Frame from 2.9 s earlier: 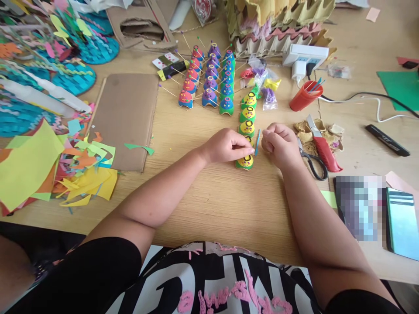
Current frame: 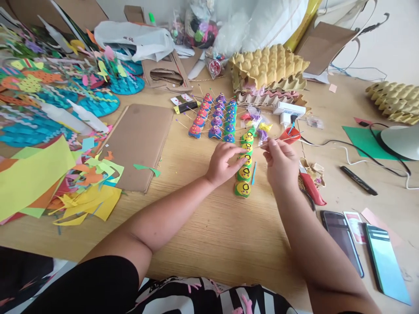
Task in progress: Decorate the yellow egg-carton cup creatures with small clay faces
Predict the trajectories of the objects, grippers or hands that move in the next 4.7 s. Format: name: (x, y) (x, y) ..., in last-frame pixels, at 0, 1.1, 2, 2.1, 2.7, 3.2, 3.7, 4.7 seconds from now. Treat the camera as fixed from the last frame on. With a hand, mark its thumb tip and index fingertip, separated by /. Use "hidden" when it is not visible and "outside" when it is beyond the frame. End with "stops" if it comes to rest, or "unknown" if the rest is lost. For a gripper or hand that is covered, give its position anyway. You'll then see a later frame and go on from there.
wooden toothpick: (261, 147) (250, 154) (253, 155) (254, 156) (254, 155) (252, 156) (251, 156) (244, 156)
left hand: (247, 158)/(247, 151) (245, 156)/(244, 156) (248, 161)/(245, 161) (249, 162)/(245, 161) (246, 160)/(244, 160) (244, 159)/(242, 160) (241, 151)/(240, 153) (234, 150)/(234, 153)
right hand: (270, 138)/(268, 142) (253, 156)/(248, 159) (252, 157)/(252, 159) (252, 156)/(253, 159) (253, 157)/(253, 159) (252, 156)/(251, 161) (249, 156)/(247, 162) (246, 159)/(244, 161)

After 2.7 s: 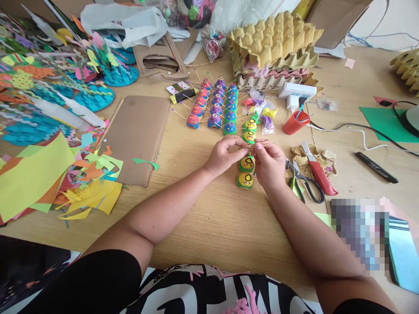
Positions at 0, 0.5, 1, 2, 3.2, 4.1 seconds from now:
wooden toothpick: (257, 143) (255, 144) (253, 143) (245, 144) (244, 141) (247, 143)
left hand: (248, 149)/(246, 149) (246, 148)/(244, 149) (242, 139)/(241, 142) (234, 137)/(234, 142) (243, 141)/(244, 141) (244, 142)/(244, 142)
right hand: (255, 145)/(255, 147) (254, 144)/(254, 149) (251, 144)/(249, 151) (248, 147)/(246, 150) (256, 139)/(256, 147) (247, 146)/(243, 147)

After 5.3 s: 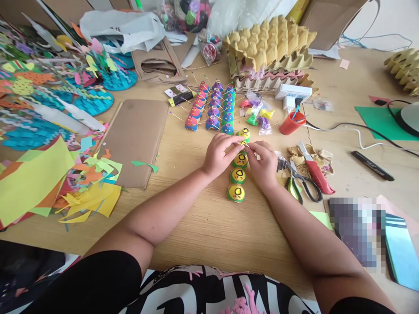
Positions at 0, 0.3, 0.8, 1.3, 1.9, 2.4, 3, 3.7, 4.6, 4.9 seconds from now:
wooden toothpick: (245, 145) (245, 146) (244, 145) (239, 139) (240, 137) (239, 136) (239, 139) (244, 146) (238, 141) (238, 141)
left hand: (243, 145)/(244, 139) (245, 147)/(246, 144) (243, 146)/(242, 148) (232, 137)/(232, 142) (231, 136)/(232, 141) (231, 135)/(231, 140) (234, 136)/(234, 142) (243, 145)/(242, 149) (234, 141)/(235, 147) (236, 139)/(235, 144)
right hand: (245, 147)/(241, 147) (243, 149)/(237, 148) (244, 150)/(241, 153) (274, 119)/(276, 125) (271, 123)/(275, 128) (276, 130)/(274, 131) (256, 146)/(264, 147) (254, 148)/(257, 148) stops

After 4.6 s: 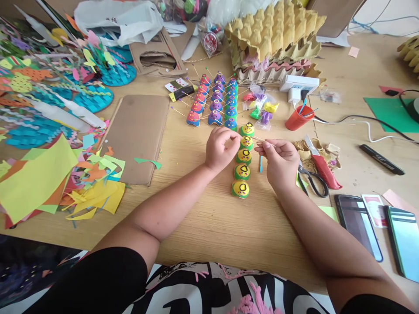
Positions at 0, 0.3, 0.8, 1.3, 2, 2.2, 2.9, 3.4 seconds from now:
wooden toothpick: (242, 136) (242, 136) (248, 139) stops
left hand: (238, 136)/(239, 143) (240, 134)/(239, 139) (246, 139)/(246, 142) (249, 139)/(246, 143) (246, 137)/(244, 143) (246, 137)/(244, 144) (249, 140)/(250, 143) (247, 138)/(250, 142)

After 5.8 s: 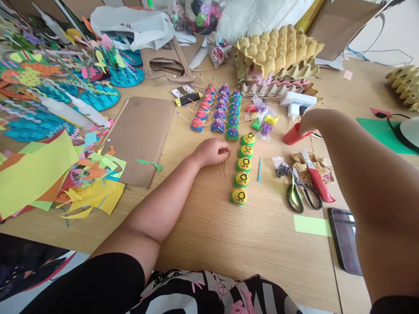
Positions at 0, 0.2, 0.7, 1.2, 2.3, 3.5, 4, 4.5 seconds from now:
wooden toothpick: hidden hidden hidden (299, 116) (250, 153) (254, 151) (257, 150) (259, 147)
left hand: (227, 153)/(227, 155) (227, 153)/(228, 156) (227, 153)/(229, 155) (227, 153)/(229, 155) (247, 154)/(247, 149) (250, 153)/(246, 157) stops

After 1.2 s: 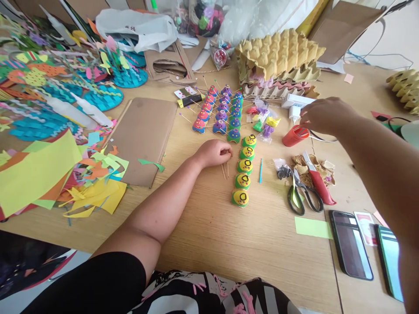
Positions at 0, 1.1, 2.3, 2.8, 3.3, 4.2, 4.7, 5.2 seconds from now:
wooden toothpick: (301, 119) (252, 155) (256, 153) (259, 152) (261, 149) (261, 150) (259, 152) (256, 152)
left hand: (229, 155)/(231, 156) (249, 156)/(249, 150) (252, 155)/(248, 159) (253, 156)/(249, 160) (253, 154)/(249, 158) (254, 156)/(249, 157) (252, 155)/(246, 157) (255, 153)/(245, 157)
right hand: (301, 125)/(303, 124) (251, 157)/(246, 157) (258, 155)/(256, 155) (260, 151)/(255, 155) (267, 147)/(261, 150) (262, 150)/(259, 156) stops

